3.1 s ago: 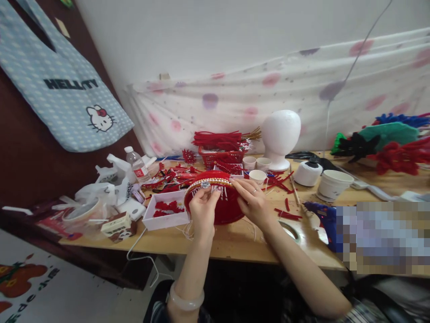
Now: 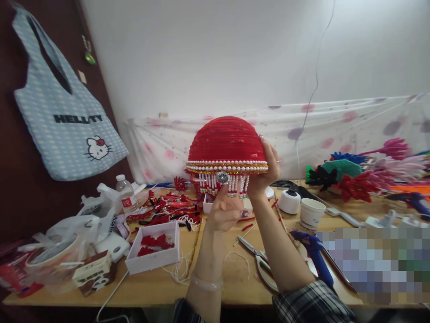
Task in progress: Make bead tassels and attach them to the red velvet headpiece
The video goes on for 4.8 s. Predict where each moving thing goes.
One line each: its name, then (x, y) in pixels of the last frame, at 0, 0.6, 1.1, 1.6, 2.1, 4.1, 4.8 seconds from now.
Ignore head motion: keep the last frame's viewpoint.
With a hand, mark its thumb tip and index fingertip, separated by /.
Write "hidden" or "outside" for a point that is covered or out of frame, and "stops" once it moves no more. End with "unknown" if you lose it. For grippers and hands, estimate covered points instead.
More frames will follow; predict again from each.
red velvet headpiece: (226, 148) (216, 193) (216, 212) (223, 214) stops
white bead tassel: (239, 187) (224, 211) (220, 208) (220, 222) (230, 231) (238, 252) (241, 252)
blue hot glue gun: (313, 247) (313, 247) (313, 247) (313, 247) (313, 247) (288, 260) (284, 254)
left hand: (249, 211)/(237, 177) (228, 223)/(225, 200) (219, 201)/(218, 202) (220, 214)/(218, 215) (232, 229)/(234, 235) (239, 249)/(229, 267) (243, 251)/(231, 258)
right hand: (260, 155)/(257, 137) (243, 207)/(235, 183) (236, 218)/(229, 198) (240, 214)/(239, 205) (240, 228)/(237, 233) (282, 263)/(271, 276) (282, 255)/(278, 273)

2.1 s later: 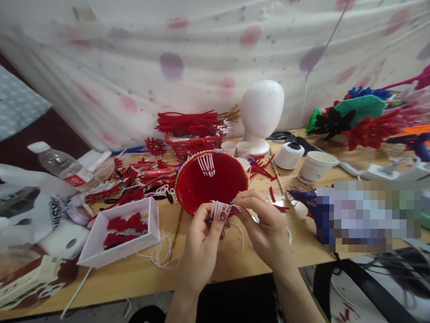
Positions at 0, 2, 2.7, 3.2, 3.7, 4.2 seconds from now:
white bead tassel: (221, 211) (233, 234) (238, 237) (234, 233) stops
blue hot glue gun: (320, 209) (299, 235) (298, 234) (304, 240) (312, 248) (320, 257)
left hand: (224, 209)/(227, 214) (235, 233)/(221, 256) (240, 236)/(224, 250) (240, 230)/(220, 253) (236, 231)/(220, 257) (236, 231)/(223, 259)
right hand: (236, 205)/(232, 214) (295, 246)/(274, 251) (302, 244)/(287, 255) unknown

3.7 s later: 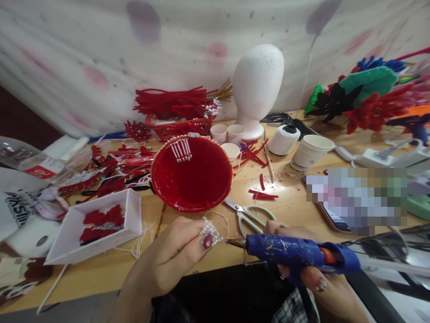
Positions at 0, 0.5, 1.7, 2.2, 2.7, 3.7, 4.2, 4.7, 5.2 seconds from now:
white bead tassel: (210, 233) (210, 234) (217, 229) (215, 227) (206, 220) (201, 218) (193, 212) (190, 210) (179, 221)
blue hot glue gun: (297, 249) (306, 261) (303, 242) (306, 245) (309, 246) (311, 203) (312, 192) (311, 199) (311, 199)
left hand: (212, 233)/(194, 259) (212, 233)/(197, 262) (221, 230)/(205, 258) (216, 225)/(203, 255) (208, 216)/(199, 251) (204, 213)/(195, 247) (193, 207)/(185, 237) (187, 206)/(183, 237) (178, 218)/(176, 249)

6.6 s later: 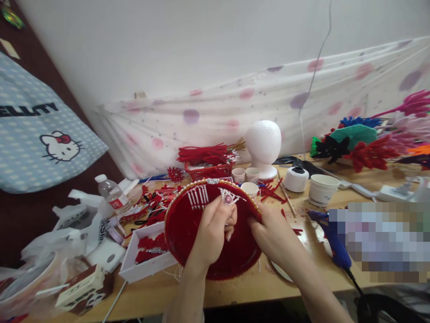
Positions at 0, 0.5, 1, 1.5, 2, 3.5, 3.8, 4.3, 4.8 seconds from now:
red velvet headpiece: (212, 229) (213, 233) (213, 234) (213, 236) (213, 237) (211, 245) stops
white bead tassel: (228, 197) (229, 200) (227, 200) (229, 200) (228, 201) (224, 207) (225, 206) (223, 206) (224, 210)
left hand: (232, 195)/(228, 219) (233, 198)/(228, 223) (230, 199)/(228, 223) (233, 198)/(229, 223) (233, 199)/(230, 224) (230, 206)/(228, 224) (230, 206)/(228, 224) (229, 206)/(228, 223) (236, 209)/(233, 221)
right hand: (250, 219)/(231, 201) (252, 222)/(233, 205) (251, 222)/(233, 210) (252, 222)/(234, 210) (252, 225)/(233, 211) (252, 229)/(230, 211) (252, 228)/(230, 210) (252, 228)/(230, 209) (251, 228)/(232, 218)

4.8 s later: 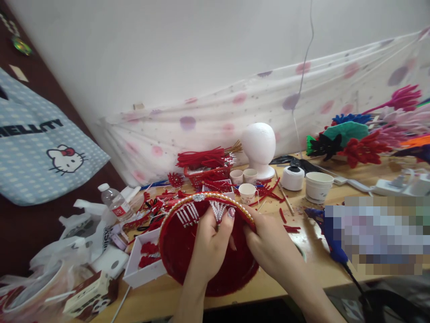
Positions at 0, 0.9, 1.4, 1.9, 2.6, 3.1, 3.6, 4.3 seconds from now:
red velvet headpiece: (209, 244) (210, 244) (210, 246) (210, 246) (210, 246) (211, 244) (211, 245) (220, 234)
left hand: (230, 209)/(227, 220) (236, 209)/(236, 213) (236, 210)/(232, 220) (236, 210)/(232, 219) (236, 209)/(233, 216) (235, 209)/(233, 217) (233, 211)/(232, 216) (220, 239)/(223, 234)
right hand: (246, 227)/(229, 219) (247, 230)/(229, 220) (248, 231)/(229, 219) (247, 230)/(228, 217) (247, 229)/(227, 213) (248, 227)/(229, 216) (247, 228)/(229, 218) (254, 221)/(238, 211)

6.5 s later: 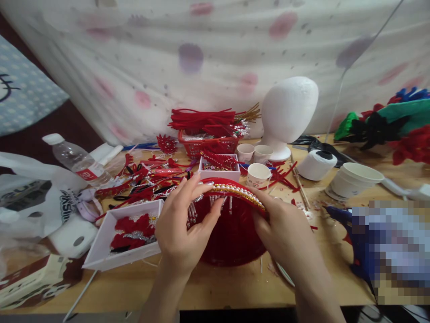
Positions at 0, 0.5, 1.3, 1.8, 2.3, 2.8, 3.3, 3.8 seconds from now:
red velvet headpiece: (227, 222) (226, 222) (226, 224) (224, 223) (221, 221) (230, 220) (238, 225) (236, 227)
white bead tassel: (221, 202) (219, 200) (219, 200) (218, 202) (216, 204) (221, 205) (240, 203) (243, 202)
left hand: (214, 200)/(198, 172) (210, 197)/(203, 184) (210, 198)/(204, 186) (210, 200)/(192, 173) (212, 203)/(190, 173) (218, 199)/(210, 175) (236, 195)/(242, 163) (240, 194)/(250, 168)
right hand: (258, 209)/(241, 188) (256, 207)/(241, 187) (257, 207)/(240, 187) (248, 201)/(237, 182) (242, 198)/(233, 180) (256, 202)/(238, 185) (271, 204)/(254, 208) (267, 205)/(267, 220)

